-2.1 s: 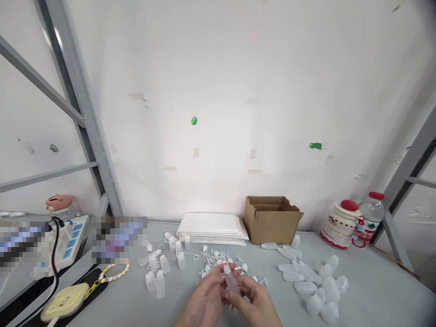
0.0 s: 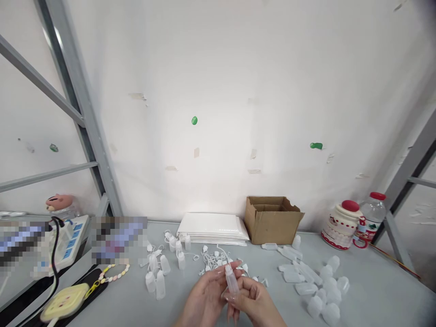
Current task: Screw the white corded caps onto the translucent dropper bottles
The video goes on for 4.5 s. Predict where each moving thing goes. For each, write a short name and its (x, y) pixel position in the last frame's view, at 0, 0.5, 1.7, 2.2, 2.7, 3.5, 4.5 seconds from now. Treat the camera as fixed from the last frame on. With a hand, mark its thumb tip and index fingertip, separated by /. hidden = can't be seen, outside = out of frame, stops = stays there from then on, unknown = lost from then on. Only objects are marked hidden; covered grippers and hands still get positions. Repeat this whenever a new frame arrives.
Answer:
translucent dropper bottle: (232, 283) (240, 269) (241, 268) (234, 282) (233, 287) (231, 287) (231, 283)
white needle-tip cap: (228, 269) (238, 257) (238, 256) (228, 269) (225, 276) (225, 275) (226, 272)
white cap cord with ring: hidden (214, 258) (217, 266) (220, 265) (223, 269) stops
left hand: (222, 268)/(238, 264) (215, 255)/(217, 256) (220, 266)/(216, 270) (224, 264)/(219, 263) (227, 273)/(222, 261) (226, 269)/(224, 261) (225, 264)/(223, 264)
right hand: (227, 294)/(230, 298) (234, 278)/(237, 285) (236, 273)/(240, 285) (226, 292)/(233, 294) (232, 296)/(236, 299) (225, 300)/(234, 301) (237, 281)/(230, 289)

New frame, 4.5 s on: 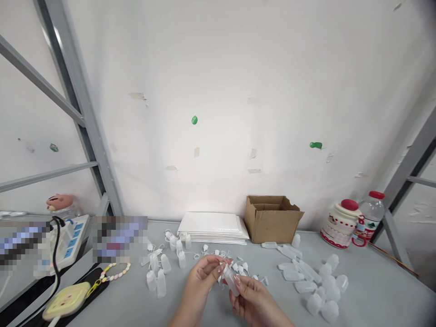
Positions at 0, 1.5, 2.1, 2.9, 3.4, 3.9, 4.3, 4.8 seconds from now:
translucent dropper bottle: (231, 282) (232, 276) (237, 269) (234, 274) stops
white needle-tip cap: (226, 271) (225, 268) (227, 260) (225, 266) stops
white cap cord with ring: (223, 266) (223, 264) (224, 270) (222, 272) (223, 275) stops
left hand: (225, 263)/(224, 263) (225, 260)/(222, 261) (226, 269)/(224, 276) (222, 261)/(226, 264) (224, 265)/(223, 260) (224, 267)/(223, 262) (224, 265)/(222, 264) (224, 267)/(225, 261)
right hand: (237, 280)/(230, 288) (234, 275)/(235, 288) (239, 271)/(237, 274) (236, 281)/(233, 273) (235, 281)/(234, 274) (235, 282)/(234, 275) (233, 284)/(232, 275) (234, 281)/(233, 276)

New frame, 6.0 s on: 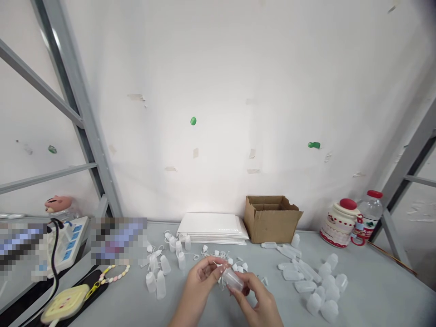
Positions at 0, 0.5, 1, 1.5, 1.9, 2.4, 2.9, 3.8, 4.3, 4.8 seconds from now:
white cap cord with ring: (222, 277) (221, 276) (223, 264) (217, 263) (223, 268) (221, 264) (219, 260) (216, 263) stops
left hand: (226, 265)/(225, 263) (226, 264)/(224, 264) (220, 259)/(226, 257) (223, 264)/(225, 262) (227, 268)/(225, 266) (224, 266)/(226, 271) (213, 255)/(214, 244) (213, 259)/(214, 255) stops
right hand: (232, 286)/(231, 280) (232, 288)/(231, 282) (236, 276)/(229, 304) (232, 280)/(229, 298) (225, 293)/(234, 299) (237, 281)/(231, 304) (235, 270)/(231, 306) (234, 274)/(229, 305) stops

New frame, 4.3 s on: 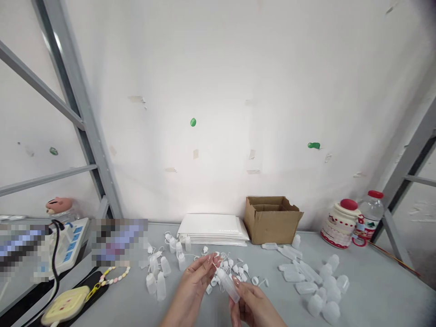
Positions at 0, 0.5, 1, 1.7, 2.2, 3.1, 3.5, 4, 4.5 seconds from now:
left hand: (213, 259)/(214, 254) (215, 258)/(214, 254) (215, 259)/(214, 255) (214, 260)/(215, 257) (214, 261)/(216, 259) (211, 255)/(216, 255) (215, 257)/(219, 262) stops
right hand: (234, 275)/(229, 306) (232, 275)/(229, 307) (234, 274)/(227, 305) (240, 275)/(231, 299) (237, 275)/(230, 300) (241, 275)/(230, 299) (235, 276)/(228, 303) (240, 276)/(230, 300) (236, 279)/(230, 296)

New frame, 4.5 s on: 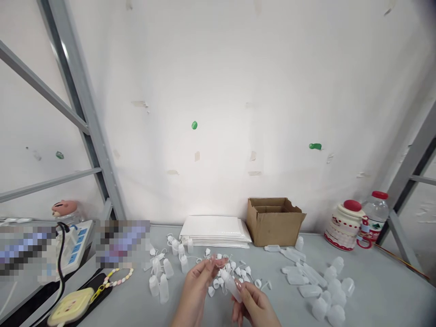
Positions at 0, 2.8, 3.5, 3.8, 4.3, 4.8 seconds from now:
translucent dropper bottle: (232, 287) (170, 283) stops
white needle-tip cap: (225, 275) (170, 276) stops
left hand: (216, 257)/(223, 263) (195, 286)/(194, 265) (216, 285)/(224, 282) (216, 284)/(224, 284) (222, 280)/(225, 279) (220, 282)/(225, 282)
right hand: (238, 281)/(233, 299) (233, 311)/(221, 297) (289, 267)/(279, 268) (279, 264)/(271, 265) (285, 261)/(275, 258) (285, 266)/(277, 263)

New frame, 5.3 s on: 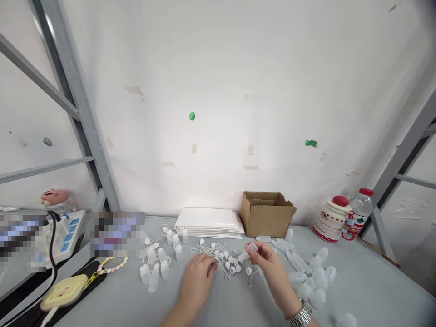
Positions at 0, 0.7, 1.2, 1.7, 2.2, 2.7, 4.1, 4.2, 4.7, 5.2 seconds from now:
translucent dropper bottle: (247, 253) (234, 259) (235, 258) (235, 258) (236, 258) (232, 263) (229, 270) (229, 270) (229, 271) (232, 266)
white corded cap: (215, 262) (212, 256) (214, 257) (222, 254) (222, 253) (221, 257) (221, 261) (221, 261) (222, 261) (225, 257)
left hand: (213, 265)/(220, 265) (218, 254)/(217, 257) (215, 253)/(214, 254) (224, 262)/(224, 251) (214, 249)/(214, 250) (220, 254)/(219, 254) (220, 263)/(225, 255) (220, 263)/(225, 255) (221, 263)/(228, 258) (223, 261)/(232, 250)
right hand: (247, 246)/(246, 247) (236, 259)/(234, 257) (238, 255)/(239, 257) (239, 257)/(237, 258) (240, 258)/(238, 253) (233, 268)/(232, 262) (228, 276)/(230, 275) (227, 277)/(229, 275) (228, 279)/(228, 276) (238, 270)/(232, 265)

